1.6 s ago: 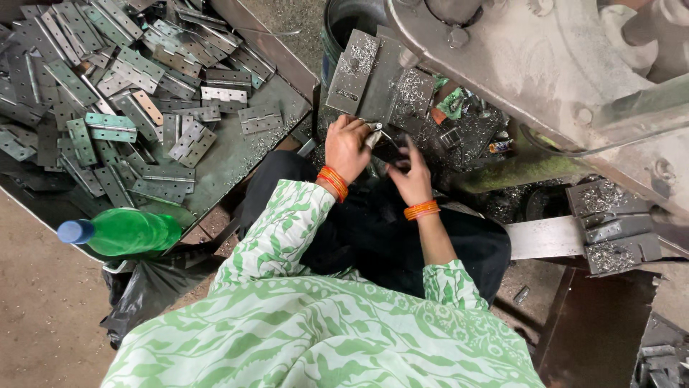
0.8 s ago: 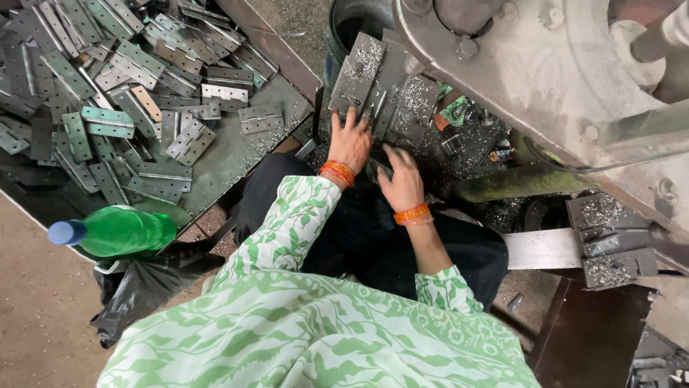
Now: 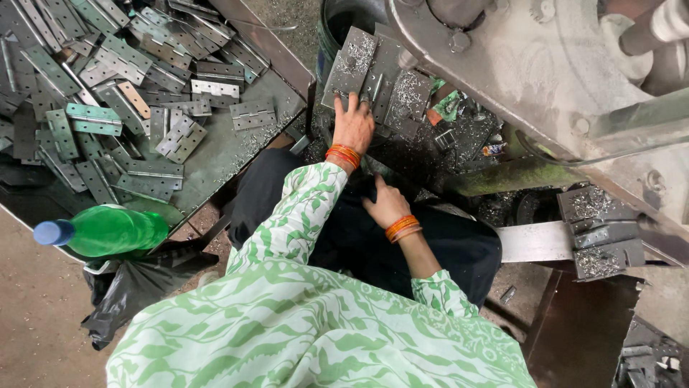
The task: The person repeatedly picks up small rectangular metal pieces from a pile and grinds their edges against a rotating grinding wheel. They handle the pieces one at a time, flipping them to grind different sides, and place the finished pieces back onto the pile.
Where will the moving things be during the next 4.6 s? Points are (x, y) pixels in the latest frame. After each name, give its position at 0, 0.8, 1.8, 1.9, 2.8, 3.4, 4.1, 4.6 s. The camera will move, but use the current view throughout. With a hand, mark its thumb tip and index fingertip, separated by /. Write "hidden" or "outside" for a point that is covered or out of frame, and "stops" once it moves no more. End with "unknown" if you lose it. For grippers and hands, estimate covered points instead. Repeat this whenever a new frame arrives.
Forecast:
steel butt hinge: (376, 93) (386, 81) (387, 68) (384, 66) (392, 61) stops
steel butt hinge: (253, 115) (253, 115) (253, 115) (253, 115) (253, 128) (251, 122) (383, 114) (382, 108)
bent metal lever with dark grip: (369, 185) (366, 202) (372, 185) (368, 191) (369, 197) (374, 197) (376, 193) (374, 191)
left hand: (368, 122)/(364, 115) (373, 106)/(372, 98) (374, 100)/(373, 92) (374, 99)/(373, 91) (253, 135)/(252, 118) (245, 132)/(245, 115) (381, 149)/(393, 127) (372, 128)/(369, 118)
right hand: (365, 202)/(380, 172) (359, 215)/(375, 184) (366, 200)/(378, 171) (364, 205)/(377, 176) (365, 211)/(376, 181) (369, 214)/(379, 179) (369, 209)/(381, 173) (370, 206)/(382, 176)

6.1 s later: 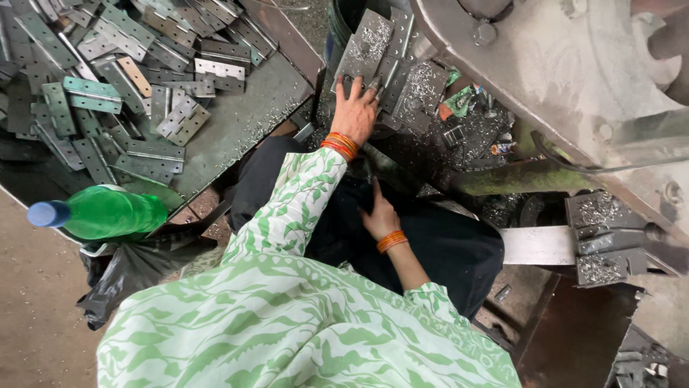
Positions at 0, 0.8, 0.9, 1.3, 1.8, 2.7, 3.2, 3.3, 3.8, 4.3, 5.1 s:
steel butt hinge: (389, 78) (390, 67) (390, 67) (395, 69) (396, 63) (392, 48) (378, 103) (377, 107) (393, 127) (374, 109) (378, 85)
bent metal lever with dark grip: (367, 194) (372, 175) (369, 184) (370, 187) (362, 195) (367, 180) (372, 174) (372, 177) (381, 194) (381, 194) (360, 197)
left hand: (372, 109)/(373, 98) (374, 101)/(377, 91) (375, 100)/(379, 88) (376, 94)/(380, 83) (375, 88)/(376, 80) (374, 82)/(377, 69) (361, 135)/(361, 124) (361, 130)/(363, 119) (371, 134)/(374, 121) (358, 106)/(357, 88) (371, 111)/(368, 102)
right hand: (361, 212)/(378, 174) (367, 189)/(380, 161) (365, 200)/(378, 168) (364, 201)/(379, 169) (352, 207)/(369, 175) (360, 195)/(375, 164) (365, 188)/(378, 160) (366, 188)/(379, 160) (391, 157)/(412, 128) (382, 136)/(382, 123) (353, 211)/(371, 178)

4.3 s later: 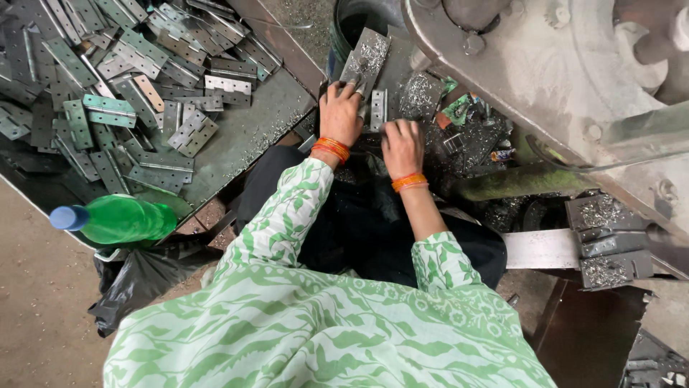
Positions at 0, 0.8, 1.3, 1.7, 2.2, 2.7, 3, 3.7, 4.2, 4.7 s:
steel butt hinge: (376, 111) (379, 87) (385, 84) (386, 82) (388, 70) (389, 63) (395, 58) stops
steel butt hinge: (193, 134) (193, 134) (193, 134) (193, 134) (193, 134) (193, 134) (193, 134) (193, 134) (175, 130) (205, 145)
bent metal lever with dark grip: (383, 194) (365, 198) (373, 189) (372, 195) (364, 196) (358, 198) (372, 185) (374, 194) (368, 193) (368, 192)
left hand: (360, 109)/(359, 91) (373, 113)/(371, 104) (370, 115)/(372, 103) (371, 110)/(374, 98) (374, 101)/(375, 90) (373, 92)/(374, 83) (380, 91)/(382, 79) (366, 91)/(364, 79) (196, 145)/(176, 129) (208, 156)/(202, 140)
right hand: (385, 138)/(385, 125) (358, 213)/(375, 179) (368, 205)/(383, 172) (366, 207)/(382, 173) (360, 212)/(376, 180) (353, 213)/(368, 182) (368, 200)/(381, 168) (369, 204)/(381, 177) (365, 204)/(373, 175) (366, 204)/(375, 172)

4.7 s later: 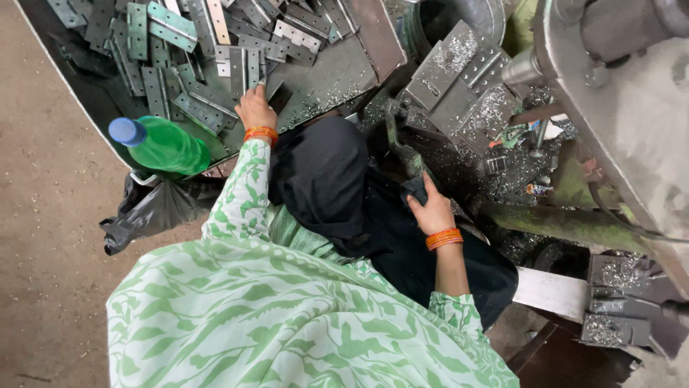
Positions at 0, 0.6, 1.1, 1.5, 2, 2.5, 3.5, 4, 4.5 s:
steel butt hinge: (269, 93) (478, 104) (478, 103) (481, 97) (488, 91) (489, 79) (496, 72) (500, 67) (470, 107)
bent metal lever with dark grip: (415, 188) (422, 183) (421, 182) (420, 184) (407, 198) (406, 193) (417, 190) (401, 195) (419, 182)
left hand: (262, 105)/(262, 87) (443, 123)/(445, 105) (440, 127)/(438, 116) (442, 119)/(439, 112) (444, 114)/(445, 104) (450, 102)/(455, 92) (455, 99)/(457, 92) (458, 97)/(460, 87) (428, 134)/(431, 123)
right hand: (410, 198)/(426, 171) (412, 194)/(429, 168) (412, 195)/(430, 167) (410, 198)/(433, 168) (390, 207)/(419, 182) (396, 204)/(422, 177) (405, 202)/(428, 175) (389, 207)/(416, 183) (408, 194)/(431, 168)

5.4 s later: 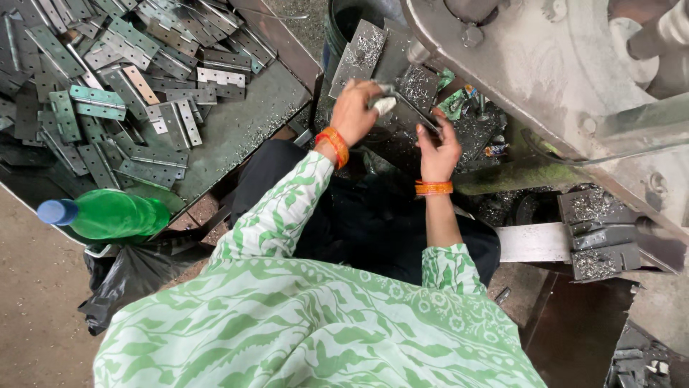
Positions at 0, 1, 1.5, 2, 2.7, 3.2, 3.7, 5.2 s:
steel butt hinge: (415, 110) (379, 80) (385, 81) (390, 74) (391, 62) (391, 55) (393, 33) (393, 33)
steel butt hinge: (181, 124) (181, 124) (181, 124) (181, 124) (181, 124) (181, 124) (190, 135) (353, 111)
bent metal lever with dark grip: (379, 179) (359, 197) (371, 186) (367, 194) (370, 187) (357, 199) (366, 191) (359, 190)
left hand: (387, 107)/(385, 90) (371, 114)/(370, 105) (372, 106)/(371, 98) (376, 94)/(376, 87) (378, 95)/(377, 87) (376, 92)/(378, 80) (206, 142)/(189, 124) (330, 111)/(325, 95)
right hand: (419, 130)/(429, 117) (356, 214)/(374, 183) (366, 200)/(380, 169) (360, 205)/(377, 173) (364, 201)/(377, 171) (353, 216)/(369, 183) (361, 208)/(372, 176) (354, 204)/(365, 172)

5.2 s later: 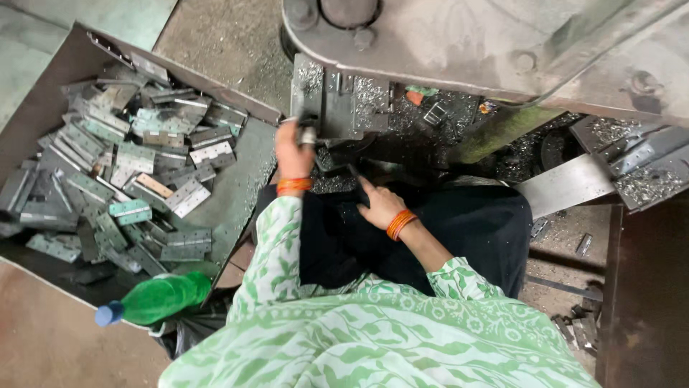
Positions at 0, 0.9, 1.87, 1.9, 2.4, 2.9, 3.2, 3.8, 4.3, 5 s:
steel butt hinge: (307, 129) (338, 100) (335, 87) (336, 85) (337, 81) (337, 82) (337, 80) (341, 66) (338, 55) (338, 49)
bent metal lever with dark grip: (362, 192) (362, 176) (367, 183) (367, 181) (367, 188) (366, 196) (367, 185) (367, 190) (362, 191) (362, 190)
left hand: (309, 130)/(300, 117) (352, 124)/(350, 111) (343, 114)/(341, 102) (343, 113)/(342, 102) (344, 109)/(343, 99) (342, 108)/(342, 96) (339, 106)/(341, 92) (342, 96)/(345, 86) (341, 86)/(343, 74) (341, 81)/(342, 70)
right hand: (360, 207)/(361, 174) (360, 189)/(364, 163) (365, 201)/(370, 164) (366, 198)/(370, 162) (364, 201)/(368, 166) (365, 211)/(369, 176) (366, 201)/(368, 166) (365, 202)/(367, 165) (363, 207)/(368, 173) (362, 208)/(367, 172)

